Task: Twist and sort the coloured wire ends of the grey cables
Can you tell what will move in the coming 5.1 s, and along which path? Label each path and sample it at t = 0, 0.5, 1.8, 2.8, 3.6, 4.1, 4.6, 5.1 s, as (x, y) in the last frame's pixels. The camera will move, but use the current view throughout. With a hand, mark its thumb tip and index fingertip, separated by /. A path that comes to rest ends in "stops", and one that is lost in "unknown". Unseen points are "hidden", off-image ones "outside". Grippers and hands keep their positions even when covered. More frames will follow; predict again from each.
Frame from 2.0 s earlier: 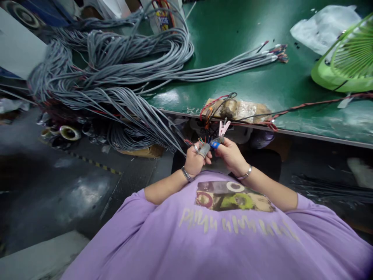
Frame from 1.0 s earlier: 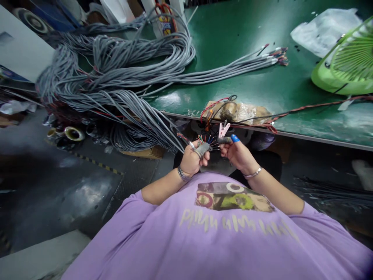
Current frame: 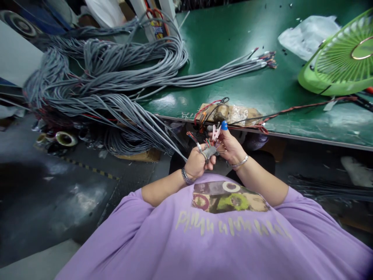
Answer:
grey cable with coloured wire ends: (205, 149) (204, 150) (201, 150) (201, 150) (201, 148) (202, 149) (203, 153) (208, 157)
left hand: (218, 147)/(212, 154) (215, 149)/(211, 156) (210, 146)/(208, 153) (210, 146)/(207, 152) (209, 144)/(209, 150) (211, 145)/(209, 154) (211, 149)/(209, 155) (221, 158)/(214, 163)
right hand: (224, 117)/(213, 131) (222, 122)/(213, 131) (220, 122)/(214, 130) (227, 118)/(213, 131) (222, 120)/(214, 130) (221, 120)/(215, 129) (220, 138)/(215, 147) (211, 152)/(212, 153)

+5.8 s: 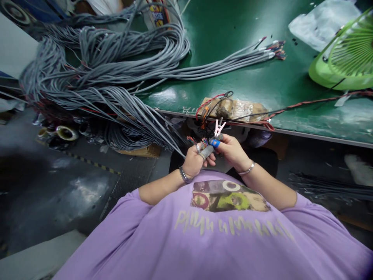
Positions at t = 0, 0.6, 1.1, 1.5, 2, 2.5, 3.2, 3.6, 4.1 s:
grey cable with coloured wire ends: (204, 149) (201, 147) (204, 144) (205, 144) (204, 147) (203, 144) (206, 144) stops
left hand: (214, 146)/(210, 152) (210, 144)/(207, 151) (217, 143)/(212, 149) (218, 143)/(212, 149) (216, 145)/(211, 151) (213, 140)/(209, 147) (219, 140)/(212, 149) (219, 139)/(213, 148) (220, 137)/(214, 146)
right hand: (209, 142)/(212, 144) (216, 144)/(215, 143) (225, 115)/(214, 127) (224, 115)/(216, 126) (231, 114)/(216, 127) (224, 114)/(218, 128) (223, 117)/(217, 125) stops

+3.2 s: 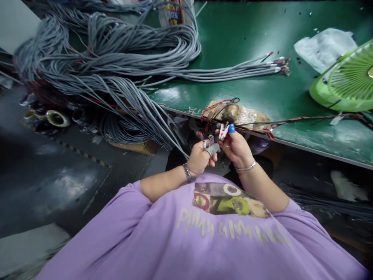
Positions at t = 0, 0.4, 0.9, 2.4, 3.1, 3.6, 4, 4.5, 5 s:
left hand: (223, 143)/(214, 151) (223, 142)/(215, 150) (224, 140)/(217, 149) (214, 149)/(209, 155) (213, 143)/(209, 151) (222, 141)/(214, 148) (219, 145)/(212, 153) (216, 147)/(211, 150) (215, 150)/(213, 147)
right hand: (228, 122)/(221, 128) (229, 121)/(221, 128) (229, 123)/(221, 128) (219, 142)/(214, 145) (226, 130)/(220, 136) (230, 118)/(221, 129) (234, 126)/(223, 136) (220, 147)/(221, 150) (235, 124)/(222, 135)

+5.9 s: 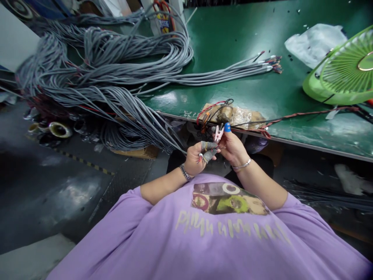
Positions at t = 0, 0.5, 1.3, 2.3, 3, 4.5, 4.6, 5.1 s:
grey cable with coloured wire ends: (205, 152) (203, 154) (194, 149) hidden hidden hidden hidden hidden
grey cable with coloured wire ends: hidden hidden hidden (208, 170) (207, 159) (205, 158) (205, 157) (203, 154)
left hand: (218, 154)/(217, 146) (212, 153)/(211, 150) (203, 143)/(202, 138) unknown
right hand: (227, 119)/(216, 130) (231, 120)/(218, 133) (225, 134)/(224, 141) (210, 168)/(211, 161) (209, 155)/(213, 155) (207, 154)/(209, 153) (207, 152)/(210, 153) (208, 153)/(210, 150)

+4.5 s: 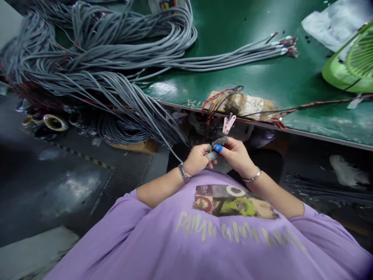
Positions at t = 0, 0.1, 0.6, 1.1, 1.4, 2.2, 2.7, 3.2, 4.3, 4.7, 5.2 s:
grey cable with coloured wire ends: (210, 152) (211, 151) (208, 148) (208, 147) (208, 148) (208, 147) (219, 142) (221, 144) (219, 143) (219, 144) (216, 142)
left hand: (221, 155)/(215, 156) (220, 153)/(214, 155) (217, 146)/(211, 153) (215, 145)/(210, 152) (215, 146)/(210, 152) (215, 145)/(208, 152) (228, 140)/(218, 146) (232, 143)/(222, 148) (229, 139)/(219, 147) (230, 141)/(220, 149) (225, 138)/(217, 146)
right hand: (213, 147)/(215, 147) (213, 145)/(215, 146) (215, 146)/(216, 144) (213, 142)/(217, 144) (213, 144)/(215, 143) (231, 129)/(229, 136) (238, 108)/(222, 125) (238, 108)/(224, 124) (236, 106)/(224, 121) (241, 106)/(225, 122) (235, 110)/(225, 123)

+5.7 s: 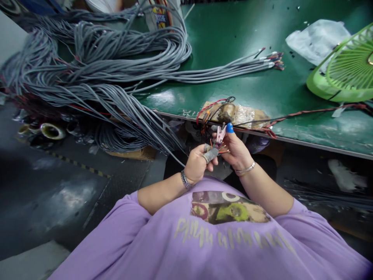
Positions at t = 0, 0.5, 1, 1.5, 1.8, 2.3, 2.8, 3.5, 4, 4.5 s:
right hand: (229, 119)/(218, 131) (225, 123)/(218, 132) (230, 119)/(217, 132) (230, 118)/(219, 132) (230, 120)/(219, 131) (226, 122)/(218, 130) (226, 120)/(218, 130) (221, 148)/(217, 149) (218, 148)/(216, 150) (212, 151)/(214, 150)

